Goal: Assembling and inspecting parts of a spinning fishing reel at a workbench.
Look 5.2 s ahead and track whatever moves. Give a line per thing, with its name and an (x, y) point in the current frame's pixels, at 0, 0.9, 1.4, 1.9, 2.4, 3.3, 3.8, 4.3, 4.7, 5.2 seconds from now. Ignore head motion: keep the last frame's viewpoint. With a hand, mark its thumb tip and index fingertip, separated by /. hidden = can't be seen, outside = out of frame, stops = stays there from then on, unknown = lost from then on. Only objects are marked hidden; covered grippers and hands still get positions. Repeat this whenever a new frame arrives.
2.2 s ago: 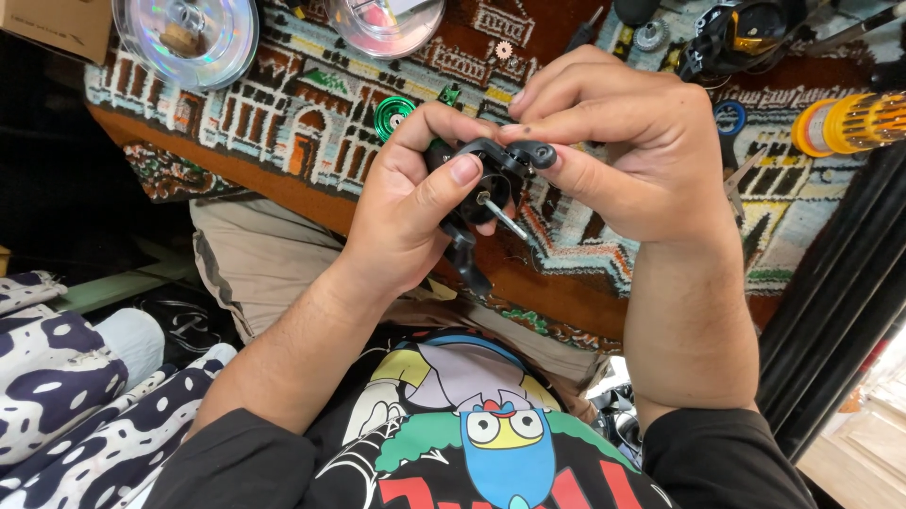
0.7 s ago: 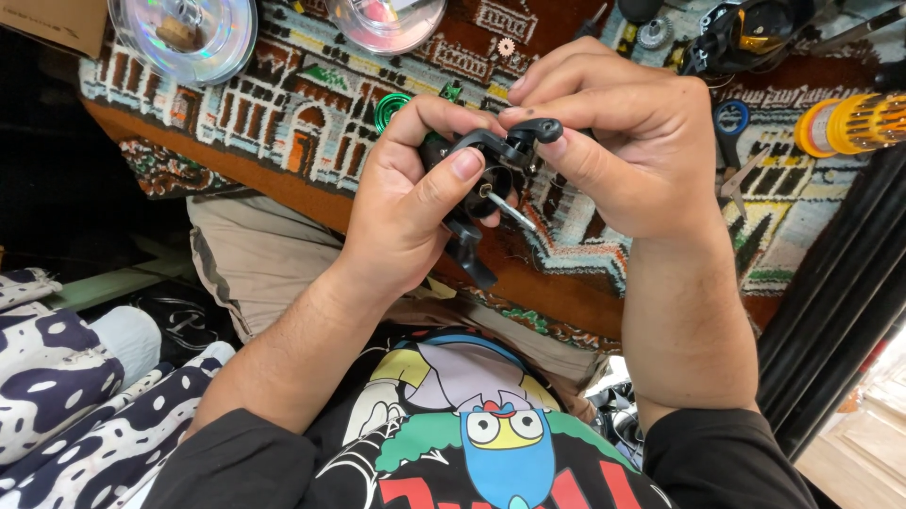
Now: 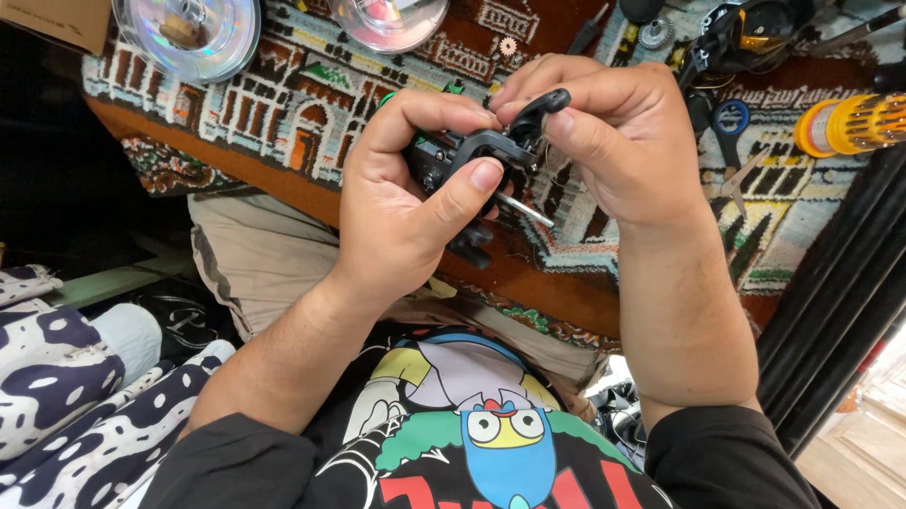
black and green spinning reel body: (462, 173) (460, 175) (462, 175) (481, 195) (479, 185) (480, 182) (478, 185) (474, 181) (476, 172) (480, 192)
black bail arm with wire: (539, 112) (538, 116) (547, 114) (563, 138) (570, 111) (544, 90) (541, 105) (540, 98) (545, 84) (551, 82)
left hand: (487, 176)/(474, 130) (502, 184)/(490, 138) (500, 189)/(487, 143) (534, 221)/(508, 171) (526, 214)/(475, 139) (519, 207)/(475, 113) (518, 208)/(474, 116) (508, 208)/(463, 115) (503, 197)/(476, 127) (508, 149)/(506, 150)
right hand: (551, 126)/(525, 124) (541, 136)/(526, 127) (556, 134)/(534, 118) (564, 157)/(536, 139) (572, 119)/(548, 107) (533, 145)/(514, 126) (535, 163)/(521, 144) (534, 164)/(521, 141) (534, 149)/(528, 136) (519, 135)/(529, 117)

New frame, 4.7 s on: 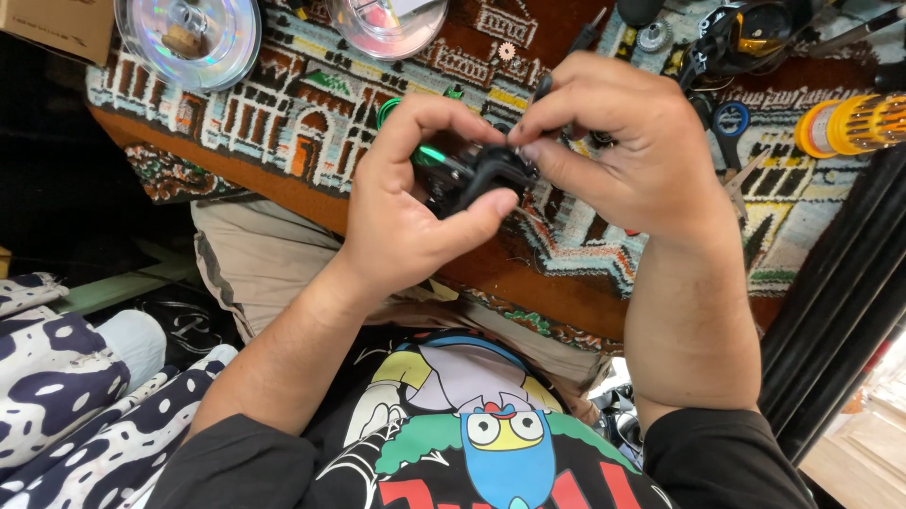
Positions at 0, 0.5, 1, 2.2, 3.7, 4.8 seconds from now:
black and green spinning reel body: (474, 177) (479, 196) (479, 200) (479, 196) (468, 151) (469, 156)
black bail arm with wire: (542, 89) (548, 88) (551, 79) (526, 111) (549, 126) (538, 136)
small thin metal pin: hidden hidden (505, 140) (510, 132) (514, 120) hidden
left hand: (501, 201)/(473, 133) (506, 153)/(504, 154) (496, 161)/(496, 166) (502, 148)/(496, 150) (491, 182)/(476, 98) (493, 183)/(482, 101)
right hand: (532, 153)/(526, 140) (517, 140)/(527, 122) (555, 121)/(525, 77) (546, 143)/(527, 83) (523, 119)/(541, 99) (527, 124)/(526, 103)

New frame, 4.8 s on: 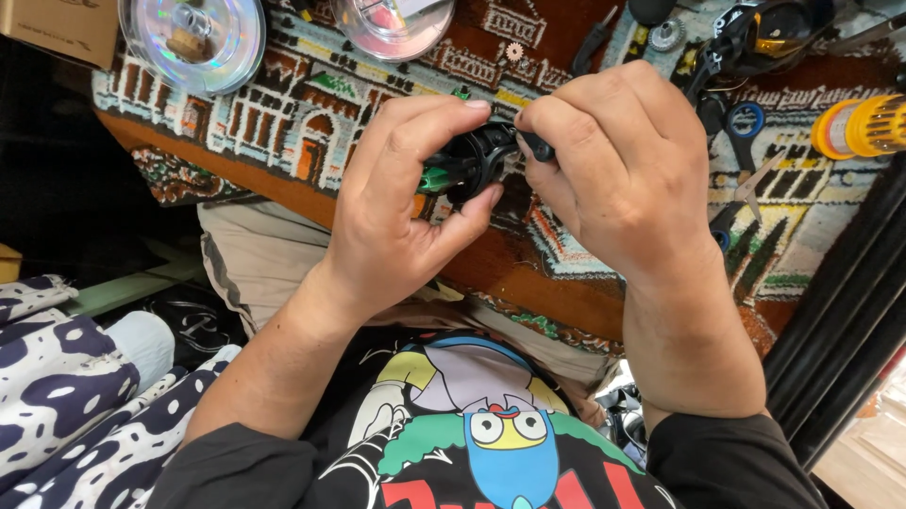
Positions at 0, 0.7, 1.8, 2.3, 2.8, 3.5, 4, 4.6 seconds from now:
black and green spinning reel body: (467, 164) (465, 165) (464, 165) (465, 174) (466, 177) (466, 178) stops
left hand: (493, 190)/(480, 110) (490, 197)/(471, 109) (487, 189)/(466, 118) (495, 195)/(477, 131) (494, 193)/(479, 130) (495, 199)/(477, 135) (497, 202)/(479, 162) (494, 208)/(470, 156)
right hand: (526, 131)/(524, 112) (523, 137)/(519, 113) (525, 155)/(520, 119) (531, 155)/(531, 122) (529, 152)/(524, 126) (530, 154)/(522, 125) (528, 154)/(523, 133) (534, 164)/(520, 130)

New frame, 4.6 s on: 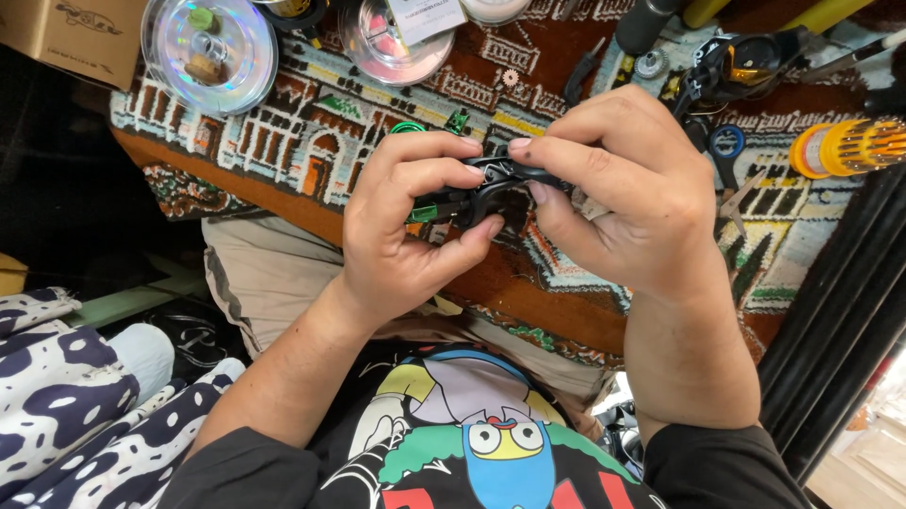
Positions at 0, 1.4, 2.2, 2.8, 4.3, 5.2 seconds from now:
black and green spinning reel body: (474, 199) (472, 187) (466, 182) (475, 184) (475, 198) (470, 197)
black bail arm with wire: (538, 174) (529, 156) (517, 145) (505, 152) (488, 159) (486, 161)
left hand: (496, 223)/(473, 175) (494, 215)/(468, 155) (484, 206)/(471, 160) (463, 178)/(456, 152) (457, 168)/(459, 160) (434, 164)/(429, 152)
right hand: (533, 183)/(520, 152) (534, 169)/(513, 137) (525, 159)/(503, 129) (507, 169)/(487, 135) (497, 180)/(481, 143) (497, 180)/(481, 144)

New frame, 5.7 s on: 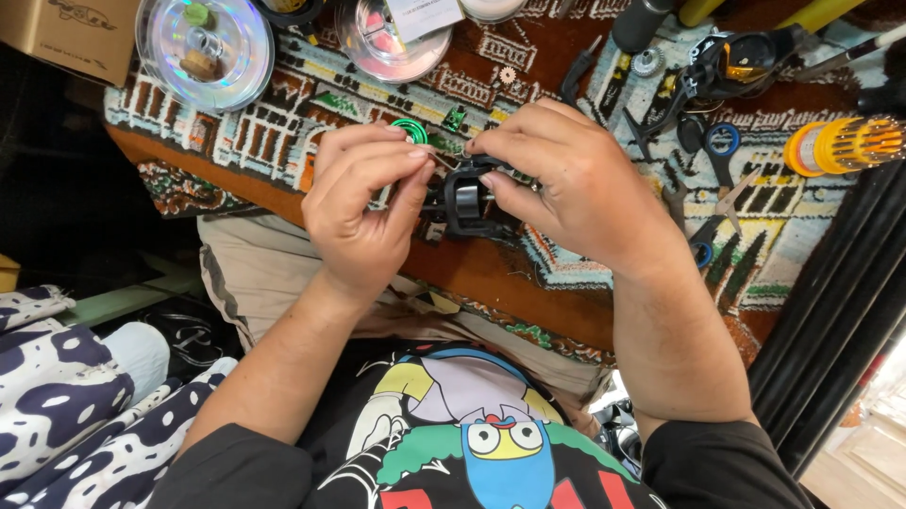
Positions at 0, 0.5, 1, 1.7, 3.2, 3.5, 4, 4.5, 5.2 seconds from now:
small thin metal pin: (442, 156) (444, 160) hidden hidden (459, 164) stops
left hand: (435, 168)/(427, 159) (435, 166)/(430, 158) (433, 167)/(429, 163) (430, 159)/(419, 155) (442, 176)/(441, 166) (436, 175)/(446, 164) stops

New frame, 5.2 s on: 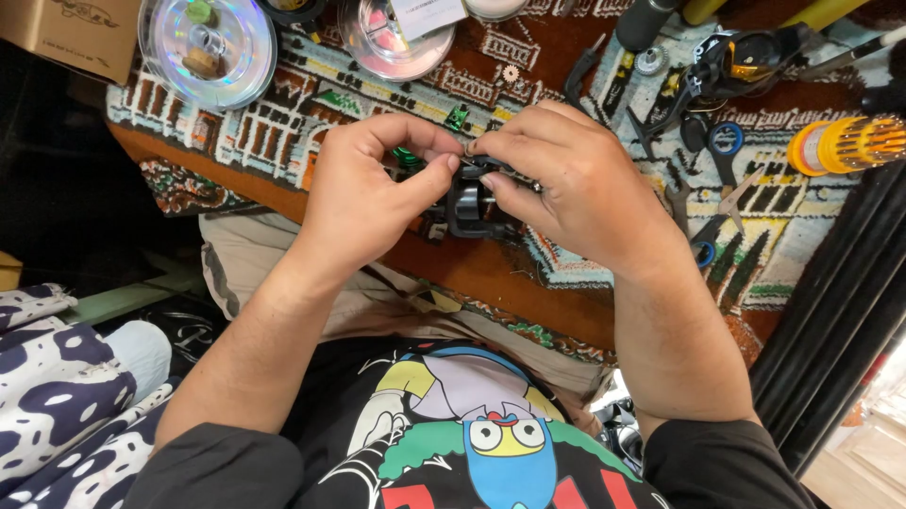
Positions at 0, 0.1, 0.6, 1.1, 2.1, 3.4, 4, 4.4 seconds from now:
black and green spinning reel body: (467, 202) (467, 202) (466, 207) (464, 203) (463, 211) (467, 200) (473, 199) (483, 181)
black bail arm with wire: (486, 164) (486, 165) (480, 171) (470, 172) (471, 184) (480, 163) (493, 169) (510, 166)
small thin metal pin: (467, 161) (469, 162) hidden hidden hidden (455, 173) (448, 201) (477, 225)
left hand: (446, 165)/(452, 156) (447, 167)/(454, 155) (439, 192)/(446, 163) (441, 182)/(443, 165) (441, 198)/(440, 181) (431, 189)/(430, 172) (428, 206)/(417, 191) (460, 233)/(456, 224)
right hand: (491, 181)/(480, 148) (491, 181)/(483, 149) (490, 189)/(477, 154) (477, 178)/(464, 148) (480, 187)/(468, 166) (473, 186)/(462, 147) (494, 186)/(479, 157) (514, 180)/(495, 162)

